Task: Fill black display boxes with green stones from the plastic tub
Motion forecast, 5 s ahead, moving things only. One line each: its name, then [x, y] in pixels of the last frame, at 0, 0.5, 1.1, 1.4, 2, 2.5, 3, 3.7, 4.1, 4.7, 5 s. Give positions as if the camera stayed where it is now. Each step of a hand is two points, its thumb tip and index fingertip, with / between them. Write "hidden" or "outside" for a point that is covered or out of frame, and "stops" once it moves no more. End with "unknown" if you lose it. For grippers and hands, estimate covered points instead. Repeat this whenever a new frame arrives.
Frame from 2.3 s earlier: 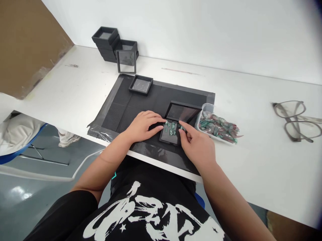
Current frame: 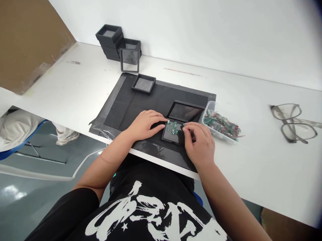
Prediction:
right hand: [185, 129]/[183, 130] [187, 129]/[184, 129] [184, 128]/[183, 127] [185, 130]/[182, 126] [180, 129]/[182, 122] [183, 128]/[184, 122] [188, 129]/[184, 125] [189, 128]/[184, 128] [191, 129]/[187, 118] [190, 130]/[184, 127] [190, 132]/[185, 126]

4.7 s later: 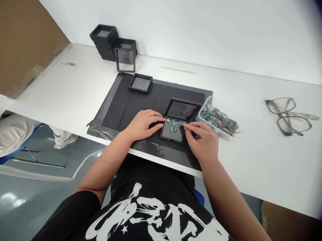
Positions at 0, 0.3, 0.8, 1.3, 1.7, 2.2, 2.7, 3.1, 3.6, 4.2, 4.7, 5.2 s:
long green oval stone: hidden hidden hidden hidden hidden hidden hidden hidden [212, 116] [223, 112] [232, 115] [212, 129]
left hand: [163, 125]/[166, 121] [163, 124]/[167, 120] [163, 125]/[166, 121] [163, 125]/[166, 121] [163, 125]/[166, 120] [163, 124]/[166, 119] [169, 120]/[173, 118] [198, 123]/[199, 122] [199, 141]/[197, 130] [195, 135]/[196, 130] [203, 122]/[208, 106] [206, 130]/[215, 124]
right hand: [188, 128]/[182, 125] [189, 130]/[184, 124] [190, 128]/[183, 125] [182, 129]/[186, 127] [182, 125]/[181, 123] [183, 125]/[179, 121] [221, 120]/[216, 117] [208, 117]/[206, 117] [214, 117]/[215, 118] [228, 115]/[229, 117] [241, 114]/[231, 117] [219, 126]/[221, 132]

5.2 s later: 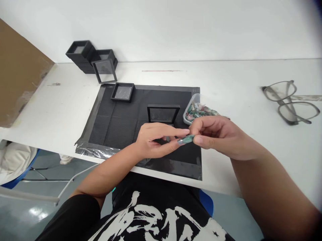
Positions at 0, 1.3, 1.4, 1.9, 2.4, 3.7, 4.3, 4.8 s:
long green oval stone: [187, 140] [195, 134] [182, 145] [172, 175] [169, 168] [172, 140] [168, 139] [166, 137]
left hand: [182, 141]/[189, 135] [189, 141]/[190, 131] [180, 146]/[181, 143] [171, 176]/[165, 174] [169, 160]/[163, 172] [133, 140]/[150, 150] [146, 142]/[148, 134] [148, 139]/[144, 126]
right hand: [192, 137]/[198, 142] [199, 134]/[199, 136] [185, 149]/[190, 149] [176, 203]/[172, 171] [168, 182]/[167, 163] [168, 148]/[172, 139] [163, 143]/[169, 137] [164, 141]/[171, 140]

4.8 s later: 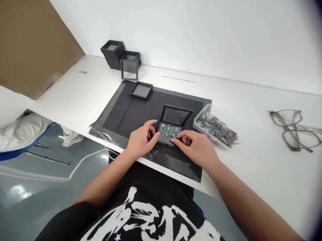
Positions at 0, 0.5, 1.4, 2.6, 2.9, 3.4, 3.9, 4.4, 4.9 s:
long green oval stone: [174, 136] [175, 135] [175, 137] [223, 151] [227, 155] [228, 159] [180, 137] [174, 135] [173, 136]
left hand: [158, 134]/[156, 122] [159, 134]/[159, 127] [159, 133]/[160, 131] stops
right hand: [173, 139]/[178, 140] [176, 138]/[180, 141] [177, 140]/[177, 137] [232, 155]/[207, 143] [232, 158]/[212, 144] [236, 162]/[211, 148] [182, 141]/[178, 135] [176, 138]/[175, 132] [177, 134]/[176, 127]

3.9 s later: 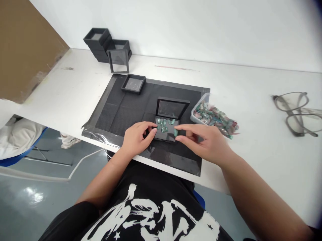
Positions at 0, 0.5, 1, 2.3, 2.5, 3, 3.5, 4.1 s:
long green oval stone: [176, 133] [171, 130] [169, 131] stops
right hand: [178, 136]/[175, 130] [173, 133]/[171, 126] [174, 129]/[172, 121] [177, 126]/[175, 122] [177, 125]/[175, 122] [175, 130]/[171, 123] [173, 132]/[170, 128] [171, 132]/[169, 127]

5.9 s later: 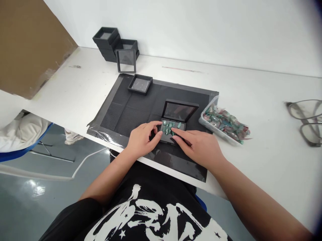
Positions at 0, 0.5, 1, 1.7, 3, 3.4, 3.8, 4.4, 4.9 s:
left hand: [161, 132]/[161, 124] [163, 132]/[165, 130] [166, 135]/[168, 131] [166, 136]/[168, 129] [164, 134]/[165, 129] [164, 134]/[162, 125] [164, 133]/[162, 133] [164, 135]/[161, 137] [159, 135]/[157, 133]
right hand: [176, 136]/[172, 129] [177, 136]/[175, 127] [177, 139]/[172, 128] [174, 141]/[170, 130] [178, 139]/[176, 129] [177, 139]/[180, 133] [177, 139]/[179, 131] [176, 140]/[180, 136] [236, 114]/[237, 112]

